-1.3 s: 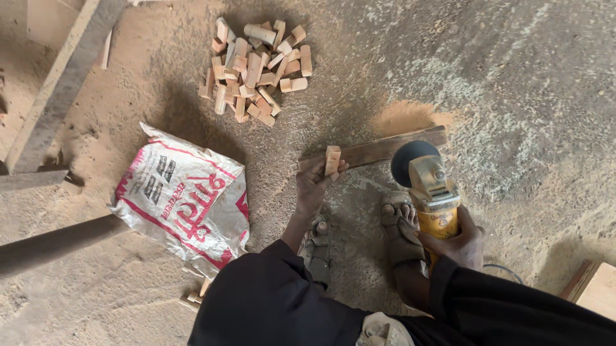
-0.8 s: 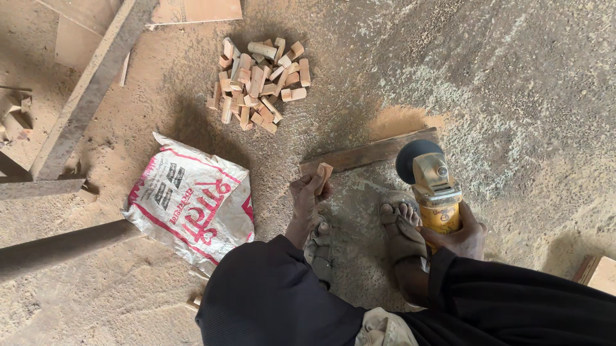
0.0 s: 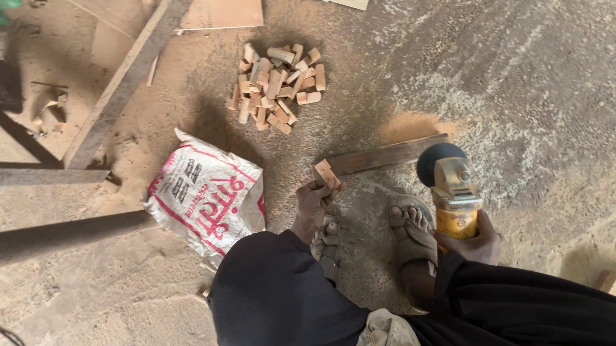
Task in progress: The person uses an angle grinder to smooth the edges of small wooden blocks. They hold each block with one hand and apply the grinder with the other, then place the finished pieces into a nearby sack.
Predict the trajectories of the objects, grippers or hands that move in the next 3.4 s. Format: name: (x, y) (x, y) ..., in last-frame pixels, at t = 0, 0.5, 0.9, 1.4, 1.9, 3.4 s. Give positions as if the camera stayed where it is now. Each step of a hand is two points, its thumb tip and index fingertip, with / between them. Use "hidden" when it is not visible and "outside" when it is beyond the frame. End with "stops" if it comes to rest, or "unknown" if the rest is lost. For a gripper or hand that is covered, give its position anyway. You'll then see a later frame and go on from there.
yellow angle grinder: (453, 195) (455, 194) (456, 194) (461, 197) (469, 199) (484, 209)
small wooden block: (327, 175) (318, 170) (315, 178) (291, 99) hidden hidden
left hand: (333, 179)/(335, 178) (325, 178)/(306, 153) (310, 170)/(308, 160) (294, 102)/(274, 72) (384, 162)/(382, 167) (414, 268)/(439, 239)
right hand: (435, 231)/(460, 213) (436, 230)/(462, 210) (437, 231)/(461, 212) (439, 230)/(463, 214) (445, 232)/(466, 217) (487, 215)/(474, 199)

